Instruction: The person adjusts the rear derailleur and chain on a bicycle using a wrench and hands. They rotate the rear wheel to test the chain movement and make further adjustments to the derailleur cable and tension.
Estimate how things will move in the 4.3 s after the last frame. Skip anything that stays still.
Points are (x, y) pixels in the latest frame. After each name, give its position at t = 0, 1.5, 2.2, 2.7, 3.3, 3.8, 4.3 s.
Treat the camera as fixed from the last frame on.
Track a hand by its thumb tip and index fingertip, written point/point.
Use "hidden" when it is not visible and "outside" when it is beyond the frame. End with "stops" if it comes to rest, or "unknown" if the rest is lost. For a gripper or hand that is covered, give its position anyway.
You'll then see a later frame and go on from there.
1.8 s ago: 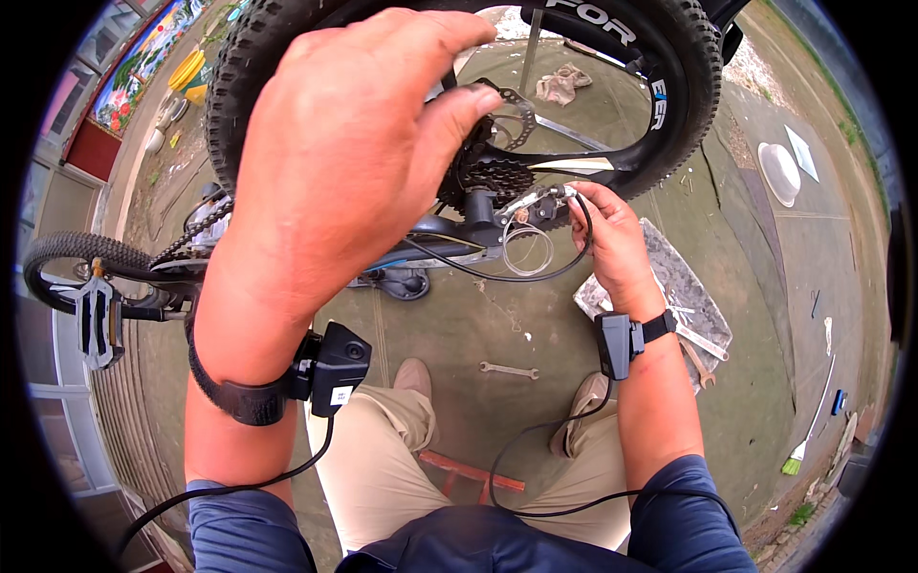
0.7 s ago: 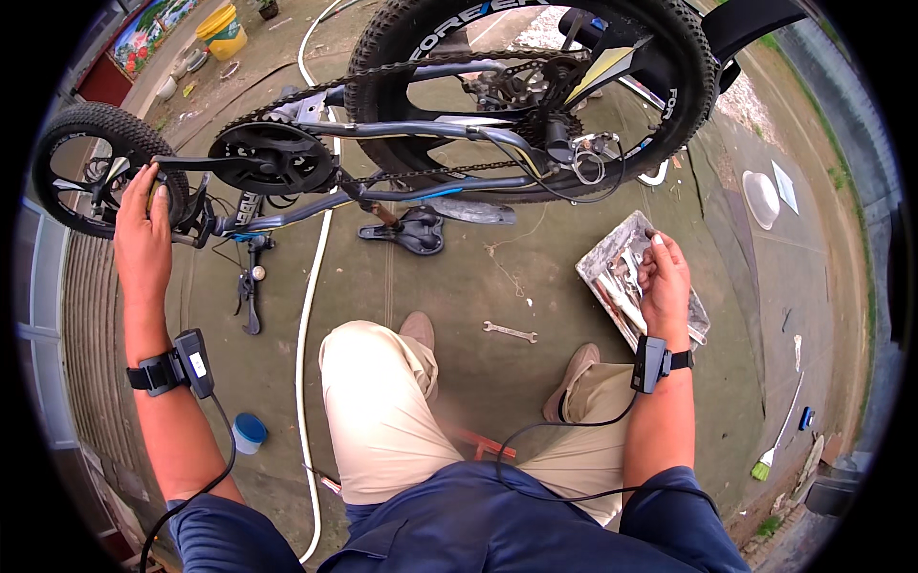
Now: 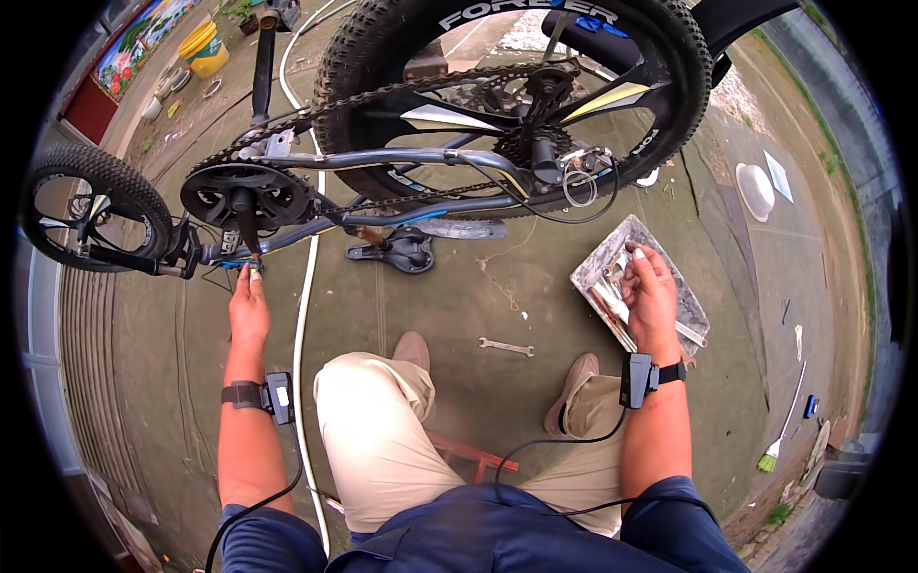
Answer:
grey bicycle pedal on crank: (254, 266) (370, 233) (317, 195) (344, 206) (366, 254) (268, 280) (166, 274)
left hand: (255, 273)/(248, 263) (364, 237)/(368, 217) (292, 203)/(318, 182) (338, 212)/(345, 192) (366, 260)/(366, 248) (273, 287)/(265, 281) (159, 277)/(163, 279)

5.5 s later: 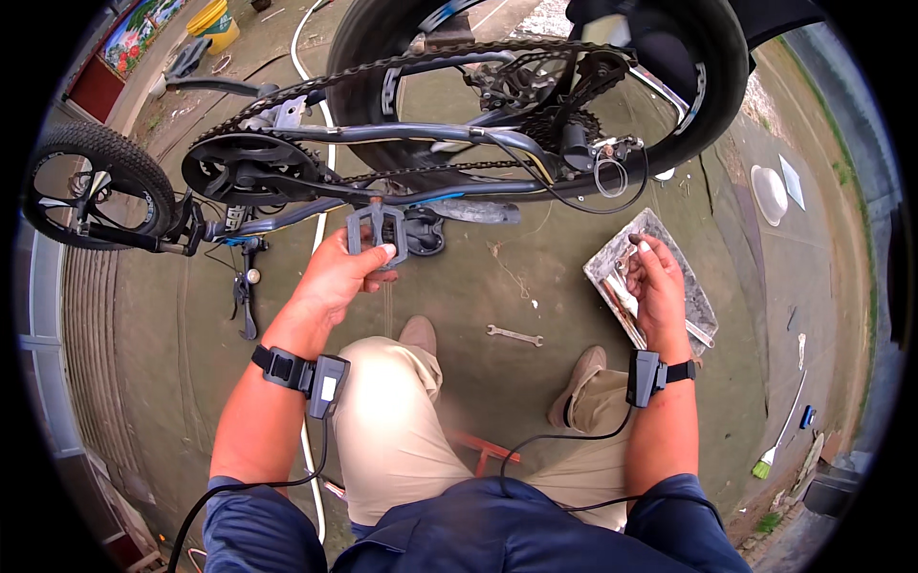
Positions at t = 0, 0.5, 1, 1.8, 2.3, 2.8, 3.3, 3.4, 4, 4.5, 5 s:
grey bicycle pedal on crank: (377, 233) (226, 260) (110, 190) (375, 199) (386, 200) stops
left hand: (389, 246)/(380, 235) (228, 267)/(224, 269) (89, 212)/(106, 200) (400, 232)/(345, 179) (479, 277)/(442, 240) (515, 316)/(496, 273) (516, 319)/(500, 276) (516, 319)/(501, 277) (515, 320)/(502, 279) (514, 319)/(499, 276) (517, 332)/(509, 291)
right hand: (642, 244)/(632, 236) (630, 245)/(620, 240) (635, 246)/(625, 239) (649, 248)/(637, 240) (648, 249)/(636, 241) (644, 249)/(632, 243) (640, 250)/(629, 242) (641, 250)/(630, 243) (638, 254)/(627, 246) (635, 254)/(625, 248) (567, 280)/(564, 281)

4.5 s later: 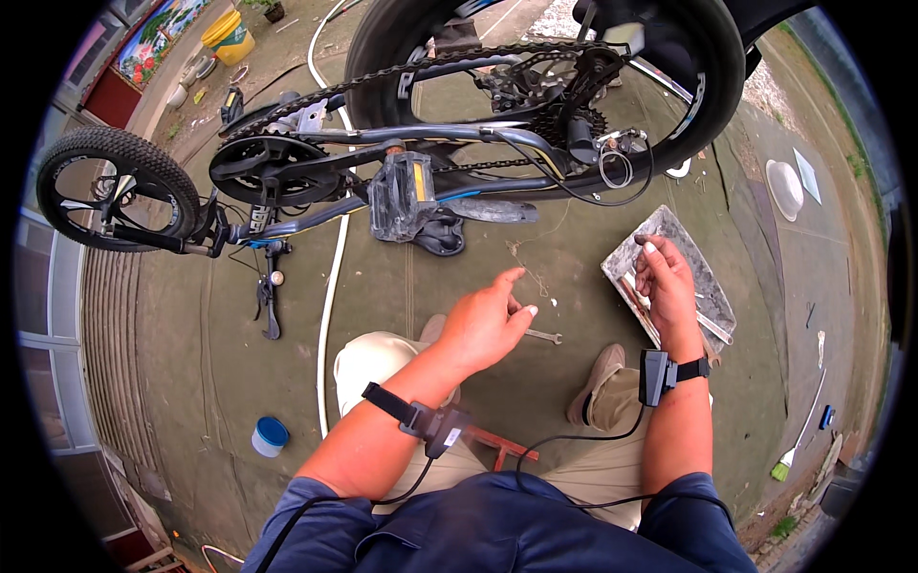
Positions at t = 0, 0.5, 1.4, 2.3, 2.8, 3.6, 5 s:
left hand: (530, 312)/(515, 271) (532, 324)/(524, 285) (534, 324)/(525, 294) (529, 324)/(520, 296) (529, 323)/(522, 294) (536, 319)/(530, 291) (537, 321)/(534, 291)
right hand: (647, 247)/(637, 241) (583, 276)/(581, 277) (536, 338)/(548, 326) (531, 330)/(543, 321) (551, 302)/(554, 289) unknown

